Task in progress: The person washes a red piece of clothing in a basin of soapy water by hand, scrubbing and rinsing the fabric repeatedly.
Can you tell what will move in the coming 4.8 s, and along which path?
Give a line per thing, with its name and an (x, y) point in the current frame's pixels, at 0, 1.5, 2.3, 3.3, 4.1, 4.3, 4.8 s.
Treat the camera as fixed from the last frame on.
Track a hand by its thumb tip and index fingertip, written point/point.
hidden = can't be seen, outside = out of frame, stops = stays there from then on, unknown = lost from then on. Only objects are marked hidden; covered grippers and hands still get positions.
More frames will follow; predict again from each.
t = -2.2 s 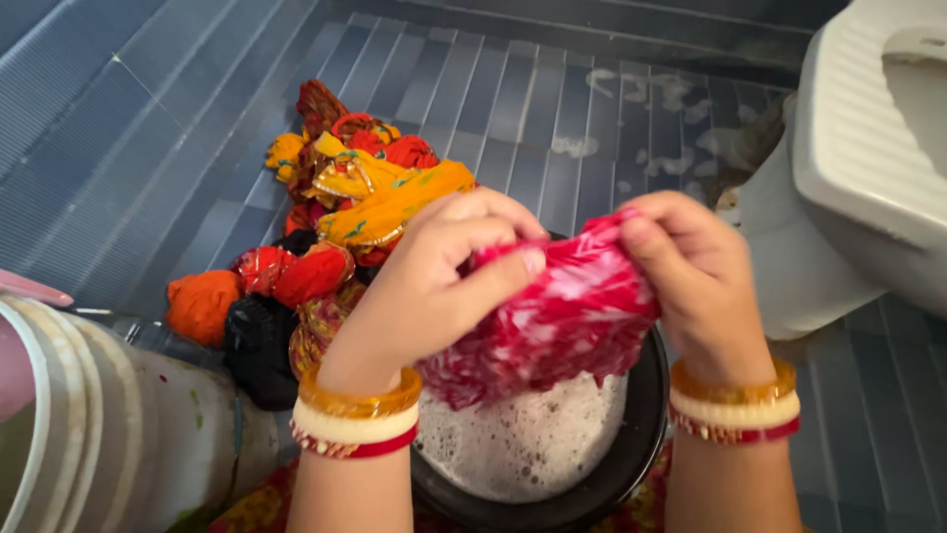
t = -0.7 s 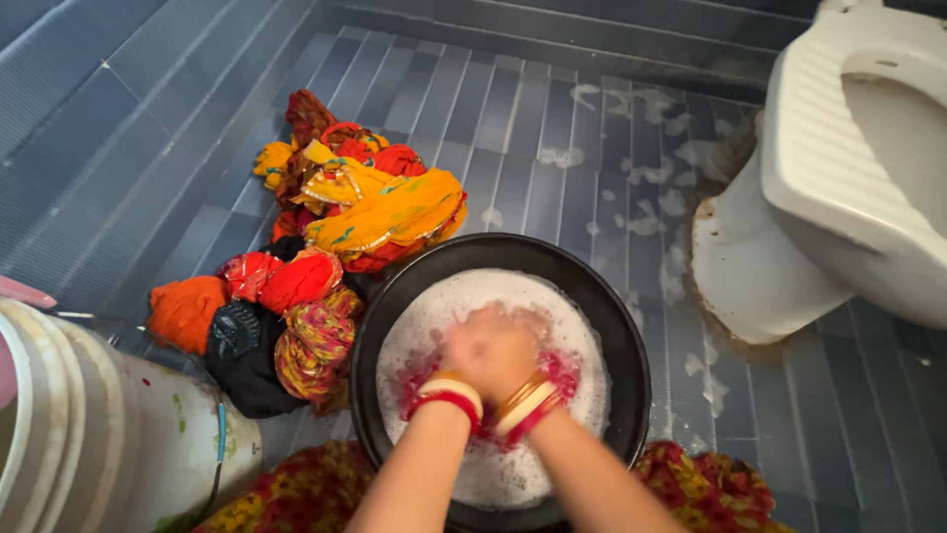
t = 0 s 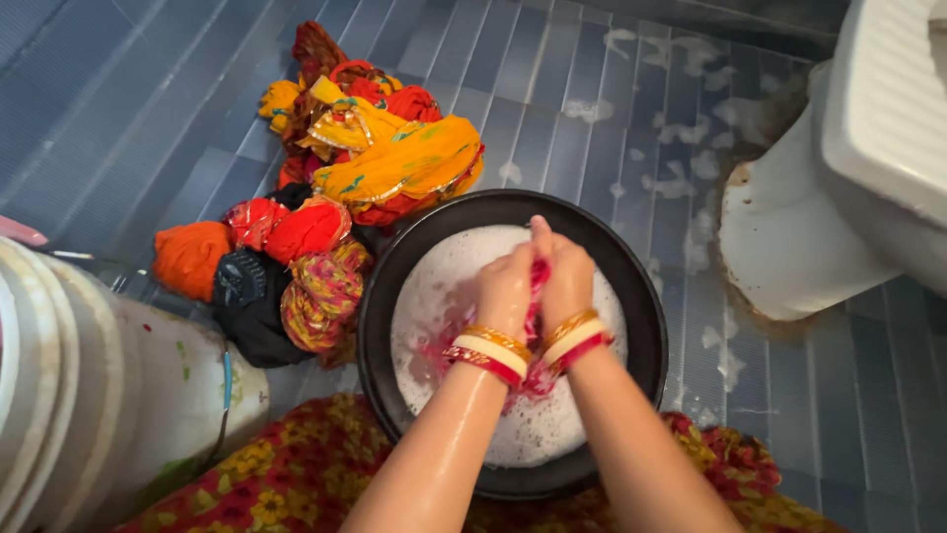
red and white patterned garment: (530, 318) (528, 317) (517, 308) (529, 318) (540, 302) (520, 290) (516, 286)
left hand: (524, 244)/(539, 262) (557, 305)/(535, 273) (540, 248)/(535, 219) (516, 242)/(535, 258) (563, 256)/(548, 230) (540, 229)/(527, 212) (535, 219)/(511, 220)
right hand: (532, 225)/(526, 263) (570, 229)/(564, 262) (557, 266)/(538, 249) (504, 230)/(506, 252) (551, 262)/(551, 240) (568, 264)/(558, 242) (539, 289)/(534, 253)

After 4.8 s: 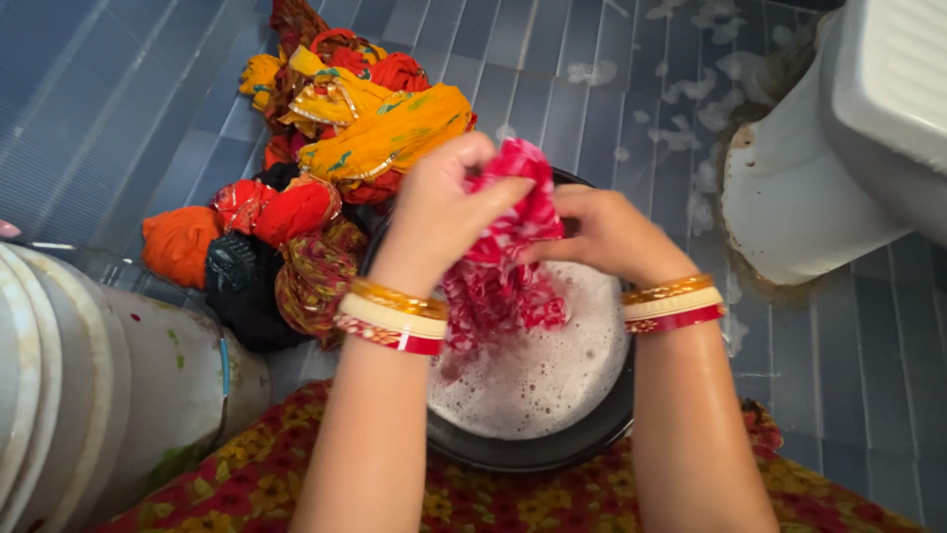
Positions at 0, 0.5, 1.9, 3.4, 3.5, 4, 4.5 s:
red and white patterned garment: (506, 255) (483, 255) (509, 305) (542, 252) (546, 183) (450, 274) (460, 260)
left hand: (522, 183)/(498, 185) (503, 177)/(478, 184) (487, 378)/(501, 359) (575, 203)/(561, 182) (581, 161)/(574, 134) (456, 211)/(472, 230) (473, 224)/(478, 230)
right hand: (530, 257)/(524, 221) (480, 264)/(476, 195) (524, 371)/(511, 366) (543, 221)/(527, 168) (507, 263)/(481, 208) (441, 279)/(450, 252) (461, 261)/(476, 262)

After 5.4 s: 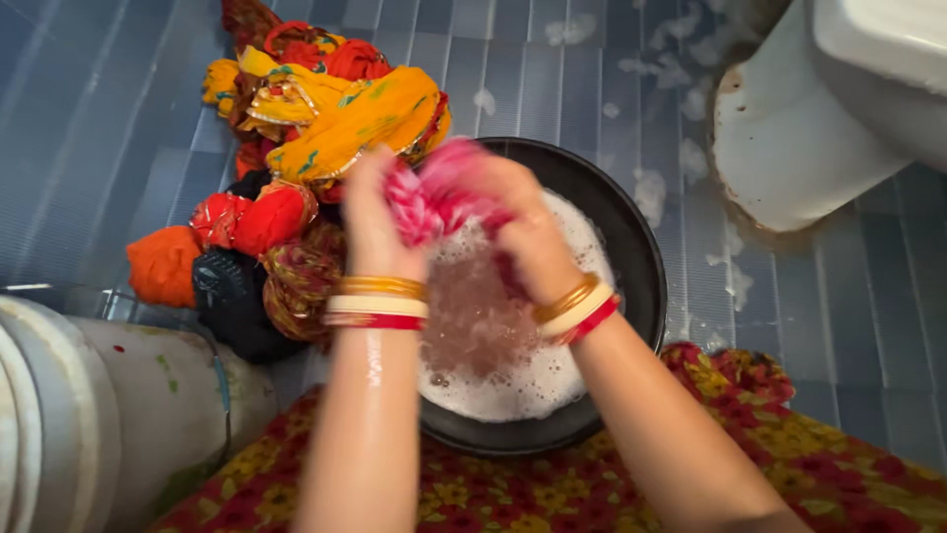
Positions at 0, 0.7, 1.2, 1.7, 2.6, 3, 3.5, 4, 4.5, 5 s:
red and white patterned garment: (448, 195) (473, 240) (422, 232) (421, 229) (501, 334) (503, 366) (497, 324) (434, 300) (495, 284) (518, 319)
left hand: (387, 160)/(403, 164) (429, 156)/(418, 167) (422, 150)/(424, 132) (298, 155)/(332, 144) (462, 286)/(440, 280) (484, 289)/(501, 283) (475, 261)/(478, 257) (448, 272)/(462, 265) (488, 279)/(510, 271) (470, 299)/(472, 285)
right hand: (488, 246)/(468, 219) (506, 180)/(506, 192) (460, 258)/(445, 206) (587, 178)/(558, 176) (543, 265)/(553, 242) (470, 284)/(477, 288) (505, 242)/(517, 225) (476, 300)/(480, 274) (506, 270)/(514, 269) (452, 311)/(459, 301)

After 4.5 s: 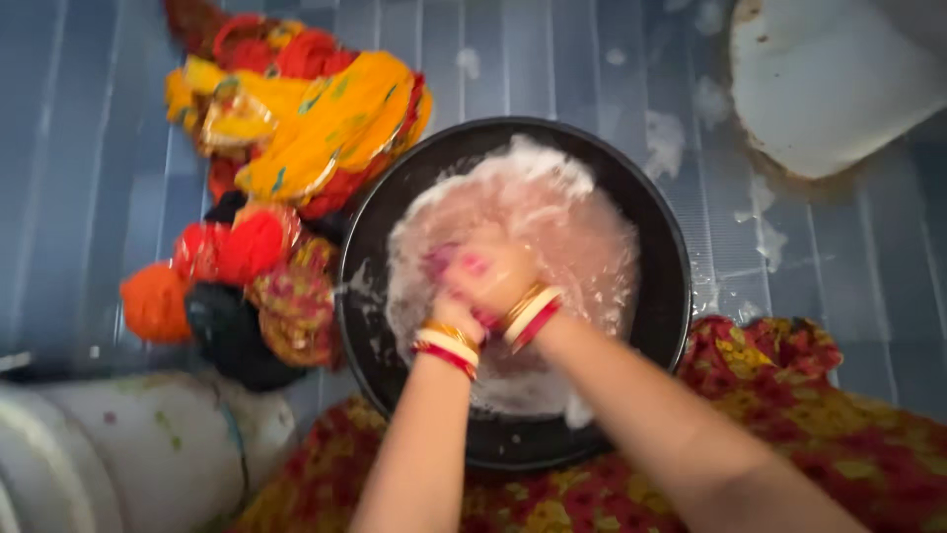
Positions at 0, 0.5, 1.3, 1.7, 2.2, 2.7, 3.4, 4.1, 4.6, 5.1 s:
red and white patterned garment: (459, 272) (491, 304) (455, 245) (433, 245) (427, 250) (414, 257) (455, 299) (483, 283) (437, 290) (487, 234)
left hand: (452, 267)/(475, 254) (440, 288)/(440, 272) (396, 254)/(376, 255) (437, 275)/(440, 268) (443, 266)/(457, 273) (407, 281)/(426, 271) (417, 284)/(430, 274) (441, 277)/(429, 270) (440, 271)/(451, 267) (432, 267)/(434, 255)
right hand: (466, 258)/(476, 254) (413, 311)/(421, 298) (501, 227)/(534, 191) (437, 276)/(438, 257) (473, 245)/(477, 249) (423, 326)/(433, 323) (416, 294)/(416, 295) (526, 219)/(532, 186) (412, 273)/(413, 280) (520, 168)/(520, 195)

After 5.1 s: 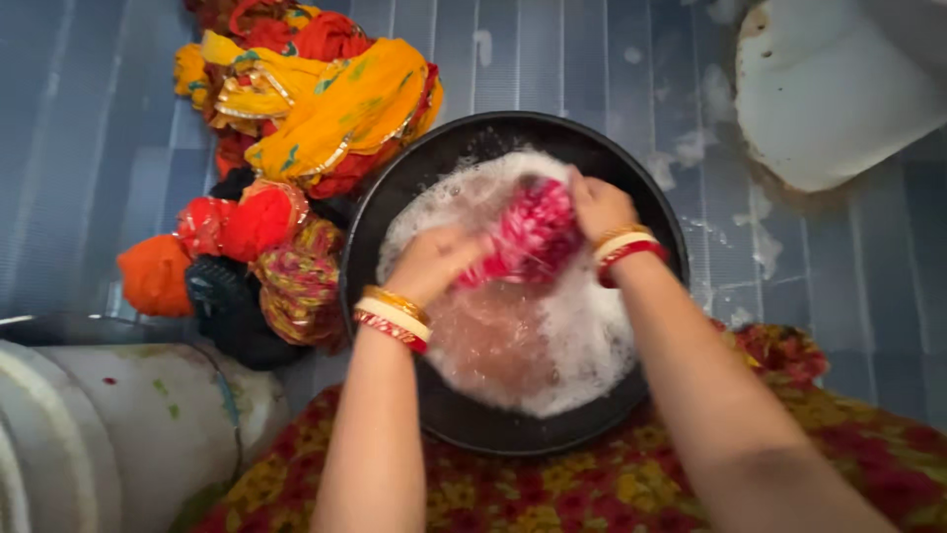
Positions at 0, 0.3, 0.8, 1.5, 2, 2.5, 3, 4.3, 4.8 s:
red and white patterned garment: (527, 234) (486, 293) (479, 278) (480, 246) (447, 261) (443, 279) (487, 279) (537, 269) (510, 307)
left hand: (474, 258)/(475, 248) (482, 282)/(475, 277) (505, 257)/(498, 253) (492, 280)/(444, 280) (462, 282)/(467, 286) (448, 269)/(471, 258) (462, 265)/(446, 260) (534, 311)/(525, 314) (498, 322)/(483, 283)
right hand: (565, 174)/(560, 200) (479, 283)/(485, 255) (467, 259)/(471, 260) (528, 252)/(535, 238) (471, 302)/(480, 271) (439, 309)/(457, 310) (500, 244)/(508, 228) (521, 276)/(533, 240) (525, 280)/(535, 232)

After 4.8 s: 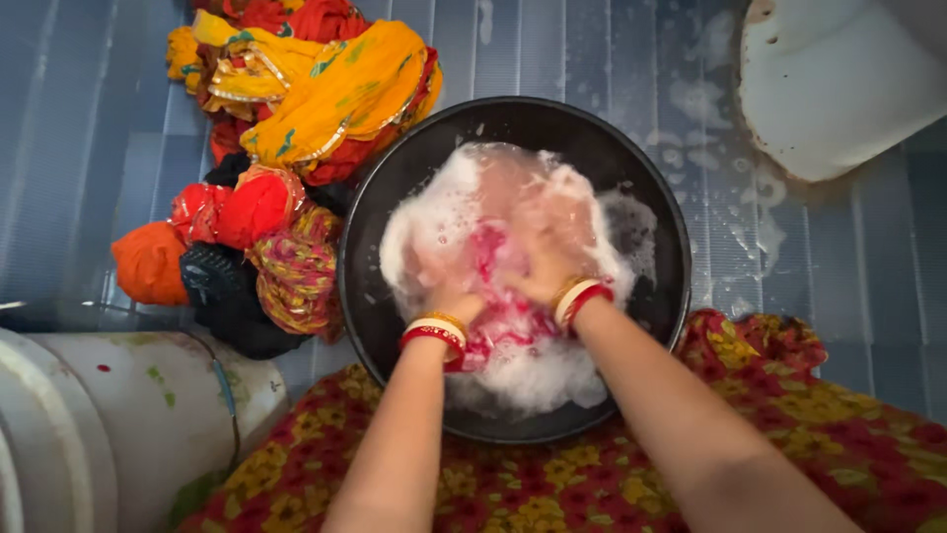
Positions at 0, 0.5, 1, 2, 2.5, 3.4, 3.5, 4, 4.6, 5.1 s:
red and white patterned garment: (496, 293) (540, 301) (534, 279) (451, 252) (477, 248) (449, 245) (467, 258) (464, 256) (438, 285) (494, 238)
left hand: (483, 309)/(468, 269) (446, 259)/(460, 263) (470, 222)/(490, 217) (460, 238)/(476, 237) (472, 277)/(446, 274) (389, 214)/(406, 213) (391, 222)/(403, 219) (424, 275)/(402, 266) (445, 264)/(455, 256) (470, 217)/(460, 196)
right hand: (510, 265)/(520, 215) (457, 306)/(455, 300) (452, 231)/(463, 221) (428, 273)/(436, 275) (540, 246)/(532, 210) (491, 248)/(512, 259) (519, 239)/(546, 258) (519, 238)/(524, 237) (418, 312)/(427, 312) (533, 188)/(543, 162)

